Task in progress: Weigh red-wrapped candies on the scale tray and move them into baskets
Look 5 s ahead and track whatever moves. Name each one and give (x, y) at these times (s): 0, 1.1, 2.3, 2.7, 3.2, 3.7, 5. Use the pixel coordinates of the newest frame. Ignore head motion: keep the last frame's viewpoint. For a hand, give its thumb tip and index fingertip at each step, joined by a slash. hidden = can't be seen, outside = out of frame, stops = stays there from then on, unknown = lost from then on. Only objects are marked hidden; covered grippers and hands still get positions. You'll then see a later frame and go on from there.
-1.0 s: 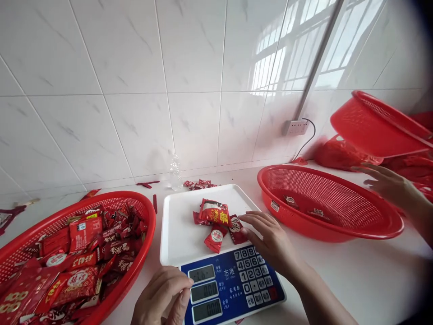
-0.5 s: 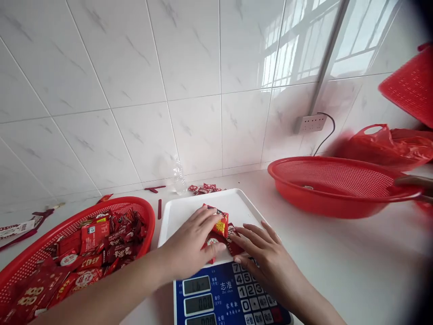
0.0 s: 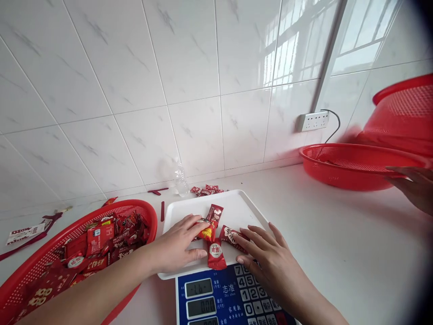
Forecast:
red and yellow snack packet: (205, 230) (207, 213) hidden hidden (211, 212) (219, 217) (309, 204)
small red candy with round white logo: (216, 254) (216, 230) (222, 218) (283, 186) hidden hidden hidden
slim red candy: (214, 218) (215, 205) (216, 200) (273, 186) hidden hidden hidden
left hand: (206, 251)/(211, 224) (205, 229)/(202, 199) (228, 220)/(227, 222) (283, 164)/(282, 173) (226, 224)/(221, 200) (233, 215)/(226, 209) (315, 163)/(307, 178)
right hand: (237, 255)/(229, 234) (240, 249)/(234, 231) (245, 245)/(237, 230) (246, 243)/(237, 230) (245, 244)/(237, 231) (240, 249)/(236, 233) (245, 250)/(236, 236)

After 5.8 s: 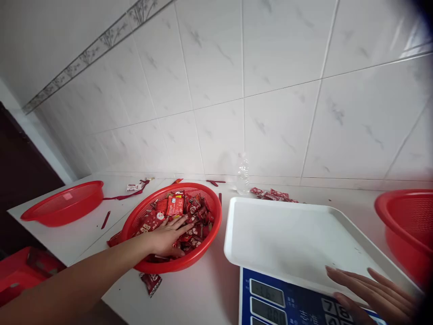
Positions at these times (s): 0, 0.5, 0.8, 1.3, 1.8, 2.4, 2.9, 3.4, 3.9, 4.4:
bright red candy with gold lettering: hidden hidden hidden hidden (246, 241) (259, 254) (259, 254) (262, 252) (268, 240) (268, 234)
small crimson candy: hidden hidden hidden hidden (262, 243) (277, 250) (281, 243) (302, 254) stops
dark maroon candy with white lettering: hidden hidden hidden (188, 203) (278, 232) (277, 235) (271, 225) (279, 228) (285, 237) (289, 239)
small red candy with round white logo: hidden hidden hidden hidden hidden (287, 229) (284, 223) (282, 218) (287, 220) (286, 218)
left hand: (182, 258)/(194, 224) (188, 255)/(202, 228) (186, 220)/(194, 216) (197, 205)/(198, 199) (283, 242)/(295, 237) (272, 238)/(282, 231) (259, 223)/(268, 212) (275, 246)/(273, 222) (276, 240)/(281, 212) (276, 243)/(286, 217)

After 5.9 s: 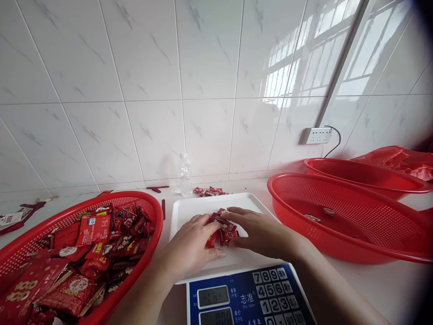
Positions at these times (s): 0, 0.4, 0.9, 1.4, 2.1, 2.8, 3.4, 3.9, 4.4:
small crimson candy: (229, 236) (231, 238) (234, 243) stops
left hand: (227, 253)/(229, 226) (218, 239)/(226, 229) (220, 240)/(225, 224) (217, 241)/(219, 223) (216, 236)/(218, 244) (219, 240)/(220, 228) (133, 240)/(142, 236) (104, 270)/(120, 245) (123, 263)/(137, 245)
right hand: (232, 242)/(218, 220) (232, 223)/(221, 218) (238, 222)/(220, 218) (236, 212)/(227, 214) (229, 226)/(220, 214) (231, 238)/(217, 229) (227, 238)/(216, 220) (230, 238)/(218, 217) (230, 240)/(217, 218)

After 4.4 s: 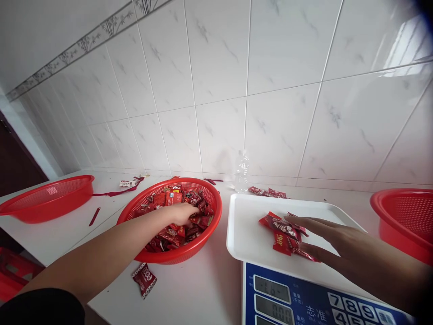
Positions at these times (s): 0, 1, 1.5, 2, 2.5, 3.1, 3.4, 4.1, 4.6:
small red candy with round white logo: (298, 225) (300, 223) (305, 222) (311, 221) hidden hidden hidden hidden hidden
crimson packet with white label: hidden (199, 199) (275, 220) (233, 206) (261, 224) (263, 235) (260, 250) hidden hidden
crimson packet with white label: hidden hidden (294, 208) (318, 204) (310, 223) (303, 274) (295, 270) hidden hidden
left hand: (191, 227)/(199, 218) (202, 190)/(200, 198) (296, 207)/(295, 208) (247, 193)/(238, 197) (267, 220)/(265, 206) (283, 250)/(285, 228) (304, 262)/(281, 244) (185, 211)/(194, 201) (227, 193)/(227, 200)
right hand: (298, 242)/(281, 216) (303, 238)/(287, 214) (300, 216)/(283, 195) (322, 208)/(311, 203) (321, 224)/(298, 215) (277, 230)/(285, 246) (274, 233)/(279, 247) (289, 229)/(280, 224) (290, 217)/(284, 215)

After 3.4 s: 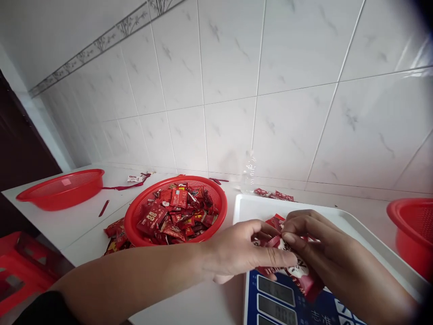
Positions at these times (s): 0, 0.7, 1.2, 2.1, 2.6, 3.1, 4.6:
red packet with white pattern and edges: hidden hidden (229, 191) (291, 232) (285, 234) stops
left hand: (311, 262)/(287, 245) (191, 208)/(199, 199) (233, 192)/(232, 199) (321, 261)/(295, 208) (207, 187)/(203, 178) (189, 210)/(189, 203) unknown
right hand: (280, 233)/(284, 247) (296, 230)/(287, 224) (298, 218)/(291, 217) (334, 256)/(310, 251) (321, 232)/(307, 216) (314, 234)/(301, 218) (312, 237)/(297, 218)

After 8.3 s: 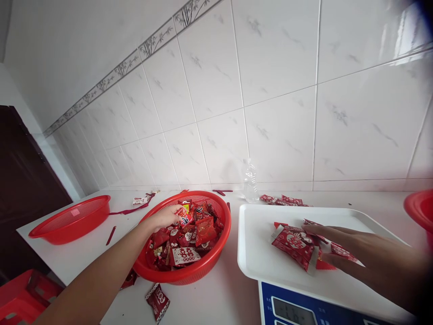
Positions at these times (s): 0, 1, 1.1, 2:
red packet with black character: hidden (281, 237) (294, 243) (243, 185)
left hand: (183, 221)/(187, 214) (274, 234)/(276, 226) (301, 245)/(300, 234) (236, 185)/(233, 184)
right hand: (321, 247)/(305, 227) (292, 246)/(293, 254) (301, 240)/(310, 258) (313, 262)/(285, 241)

